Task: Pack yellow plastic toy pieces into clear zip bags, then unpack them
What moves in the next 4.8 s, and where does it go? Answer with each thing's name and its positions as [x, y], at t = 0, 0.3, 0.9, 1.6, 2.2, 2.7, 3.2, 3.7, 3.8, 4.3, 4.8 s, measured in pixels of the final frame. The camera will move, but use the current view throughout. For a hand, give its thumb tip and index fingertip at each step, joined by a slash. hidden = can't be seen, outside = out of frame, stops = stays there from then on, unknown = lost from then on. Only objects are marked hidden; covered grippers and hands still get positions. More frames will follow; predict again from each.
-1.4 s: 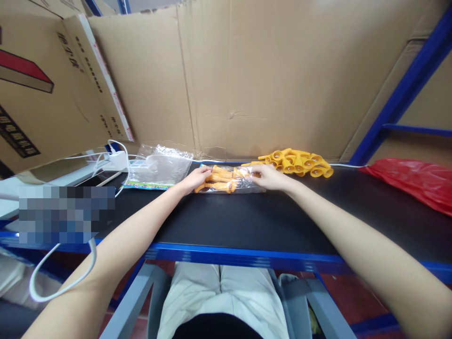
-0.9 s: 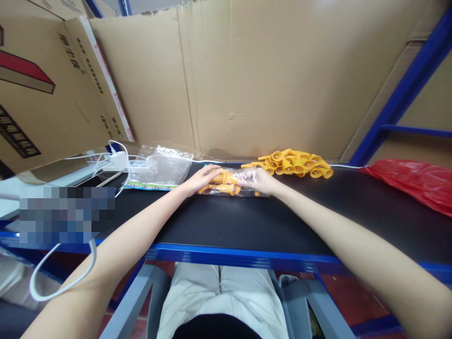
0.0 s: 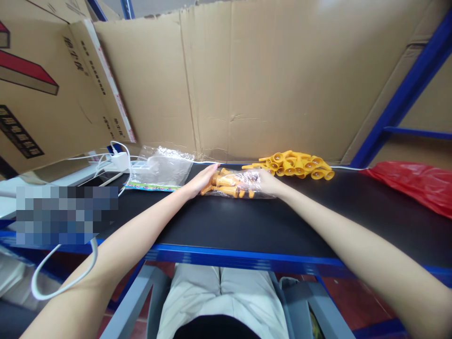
clear zip bag of yellow toys: [234, 184] [234, 184] [233, 185] [228, 183] [225, 189] [225, 189] [226, 198] [224, 196] [224, 199] [225, 201] [222, 203]
left hand: [217, 166]/[222, 164] [223, 176]/[222, 167] [216, 165]/[220, 166] [212, 175]/[219, 167] [216, 173]/[215, 179] [217, 177]/[212, 177] [216, 173]/[214, 180] [212, 172]/[208, 174] [213, 173]/[209, 173] [207, 180]/[209, 179] [205, 181]/[208, 185]

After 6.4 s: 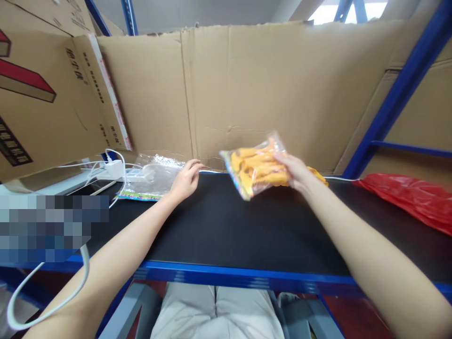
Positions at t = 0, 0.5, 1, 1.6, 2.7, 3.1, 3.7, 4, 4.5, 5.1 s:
clear zip bag of yellow toys: [257, 167] hidden hidden [345, 187] stops
clear zip bag with colorful edge: hidden hidden hidden hidden [155, 177] [155, 177] [156, 177] [157, 177] [190, 160] [213, 185]
left hand: [199, 173]/[207, 168] [203, 181]/[211, 176] [203, 181]/[211, 177] [204, 183]/[212, 178] [186, 184]/[182, 181] [184, 186]/[183, 182] unknown

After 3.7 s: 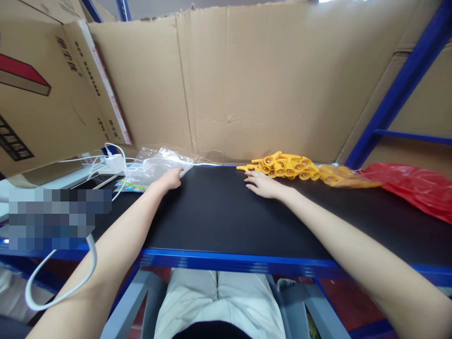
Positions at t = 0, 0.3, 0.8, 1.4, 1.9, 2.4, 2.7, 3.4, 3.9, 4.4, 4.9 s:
clear zip bag with colorful edge: [156, 170] [157, 170] [190, 152] [214, 177] [213, 175] [212, 174] [212, 174] [212, 176] [207, 176] [201, 176] [200, 176]
yellow plastic toy horn: hidden hidden hidden hidden [251, 175] [255, 176] [253, 171] [248, 181] [249, 182] [245, 184] [245, 184]
right hand: [247, 185]/[244, 182] [247, 185]/[244, 182] [247, 185]/[244, 182] [247, 185]/[244, 181] [249, 177]/[253, 175] [254, 180]/[256, 178] [257, 175]/[257, 174] [258, 185]/[254, 183] [260, 187]/[254, 183] [255, 189]/[249, 184] [254, 190]/[254, 185]

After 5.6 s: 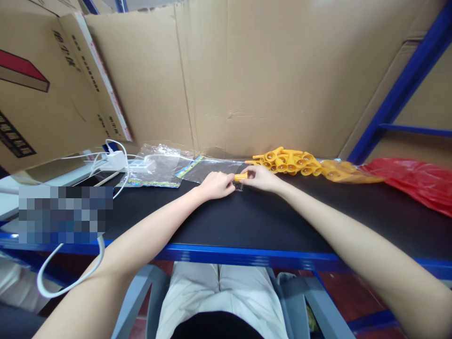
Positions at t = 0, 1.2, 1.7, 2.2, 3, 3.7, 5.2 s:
clear zip bag with colorful edge: [212, 173] [223, 173] [245, 182] [239, 182] [219, 176] [216, 176] [213, 177]
yellow plastic toy horn: [237, 177] [228, 175] [229, 178] [223, 185] [203, 182] stops
yellow plastic toy horn: hidden hidden hidden hidden hidden [259, 164] [253, 156]
left hand: [231, 185]/[229, 185] [197, 173]/[202, 168] [209, 180]/[215, 175] [209, 178]/[211, 177] [198, 174]/[199, 165] [204, 172]/[203, 167] [201, 173]/[203, 170]
right hand: [240, 182]/[241, 178] [241, 182]/[239, 179] [238, 183]/[238, 181] [240, 191]/[232, 183] [247, 172]/[245, 172] [258, 172]/[259, 167] [260, 161]/[260, 157]

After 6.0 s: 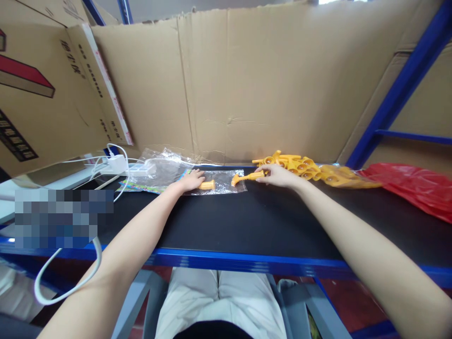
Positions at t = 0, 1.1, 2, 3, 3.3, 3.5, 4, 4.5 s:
clear zip bag with colorful edge: [214, 182] [235, 191] [233, 188] [221, 179] stops
yellow plastic toy horn: [249, 177] [233, 182] [229, 179] [216, 174] stops
yellow plastic toy horn: hidden hidden hidden [264, 167] [273, 161] [278, 159] [253, 177] [256, 186]
left hand: [204, 177]/[205, 173] [218, 167]/[223, 167] [227, 176]/[227, 175] [216, 176]/[214, 171] stops
right hand: [257, 180]/[255, 175] [239, 188]/[238, 183] [239, 186]/[234, 181] [261, 173]/[259, 166] [270, 162]/[270, 154] [273, 156]/[273, 147] [252, 180]/[243, 175] [261, 185]/[260, 189]

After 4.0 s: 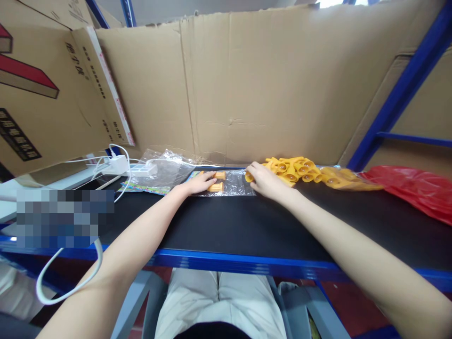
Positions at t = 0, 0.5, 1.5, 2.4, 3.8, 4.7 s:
yellow plastic toy horn: [254, 179] [256, 188] [249, 180] [231, 178] [226, 178] [226, 178]
yellow plastic toy horn: hidden hidden hidden hidden [278, 171] [259, 180]
left hand: [218, 179]/[217, 173] [218, 180]/[217, 173] [222, 179]/[221, 183] [217, 168]/[218, 168] [216, 179]/[214, 182] [216, 179]/[213, 180]
right hand: [253, 181]/[244, 176] [262, 187]/[261, 190] [257, 184]/[256, 184] [242, 185]/[246, 179] [275, 178]/[271, 174] [262, 163]/[272, 171]

